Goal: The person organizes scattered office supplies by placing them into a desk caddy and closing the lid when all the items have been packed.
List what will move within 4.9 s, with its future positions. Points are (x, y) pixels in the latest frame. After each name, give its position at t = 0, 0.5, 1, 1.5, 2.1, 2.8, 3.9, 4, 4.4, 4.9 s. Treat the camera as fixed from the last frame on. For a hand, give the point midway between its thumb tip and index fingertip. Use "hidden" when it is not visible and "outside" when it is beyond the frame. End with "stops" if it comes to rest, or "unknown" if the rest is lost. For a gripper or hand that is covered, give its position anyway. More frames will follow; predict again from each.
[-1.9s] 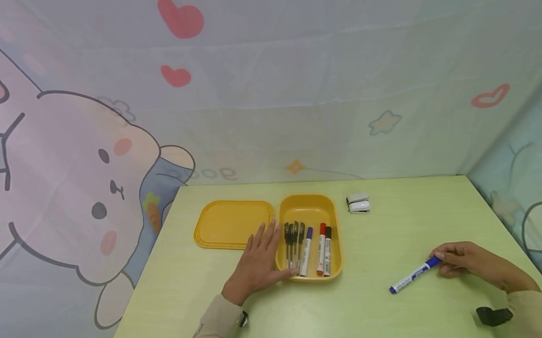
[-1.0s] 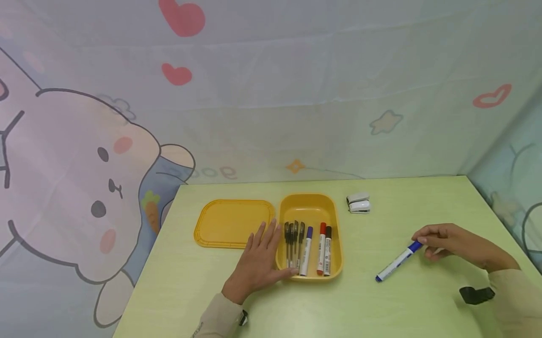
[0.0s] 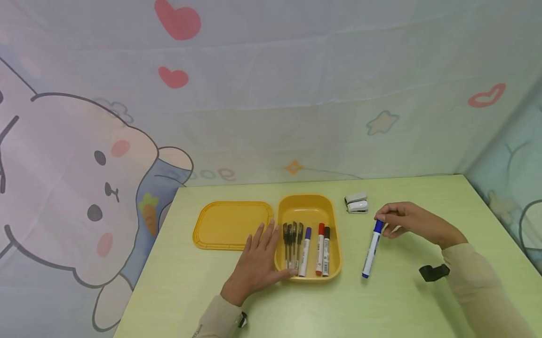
blue-capped whiteboard marker: (373, 248) (357, 243) (340, 240) (321, 242) (314, 251) stops
right hand: (370, 217) (354, 211) (335, 207) (320, 210) (319, 215) (353, 214) (367, 210) (367, 209) (363, 205) (360, 203)

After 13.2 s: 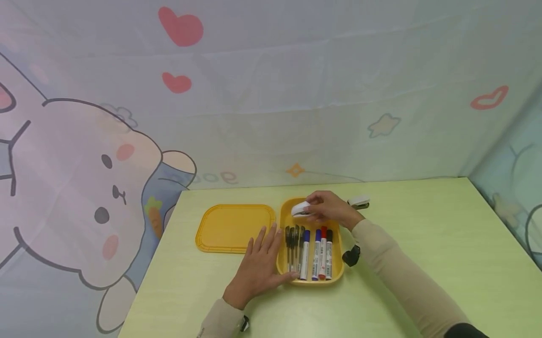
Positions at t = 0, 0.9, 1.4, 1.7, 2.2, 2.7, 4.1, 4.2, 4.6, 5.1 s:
right hand: (301, 203) (300, 204) (316, 199) (326, 197) (348, 197) (363, 192) stops

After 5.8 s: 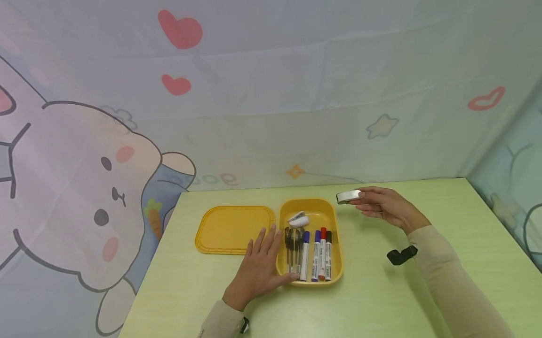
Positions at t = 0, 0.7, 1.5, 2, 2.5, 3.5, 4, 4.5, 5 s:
small grey-white stapler: (349, 197) (332, 201) (320, 209) (317, 216) stops
right hand: (352, 190) (335, 194) (323, 200) (322, 203) (324, 204) (332, 213) (333, 219) (334, 223) (331, 229)

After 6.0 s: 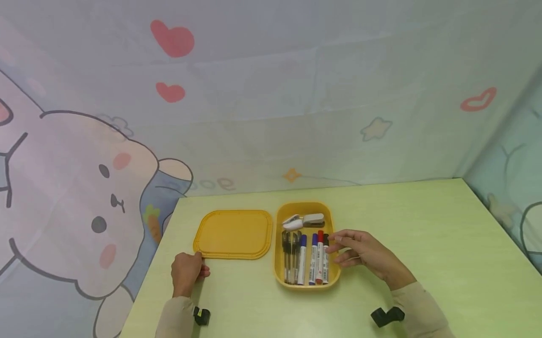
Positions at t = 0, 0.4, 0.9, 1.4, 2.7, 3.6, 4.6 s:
yellow plastic lid: (233, 234) (233, 235) (231, 244) (226, 240) (247, 223) (282, 229) (281, 249)
left hand: (203, 254) (205, 254) (198, 252) (192, 251) (209, 242) (231, 236) (269, 208)
right hand: (327, 235) (327, 234) (325, 235) (321, 235) (302, 220) (316, 225) (310, 251)

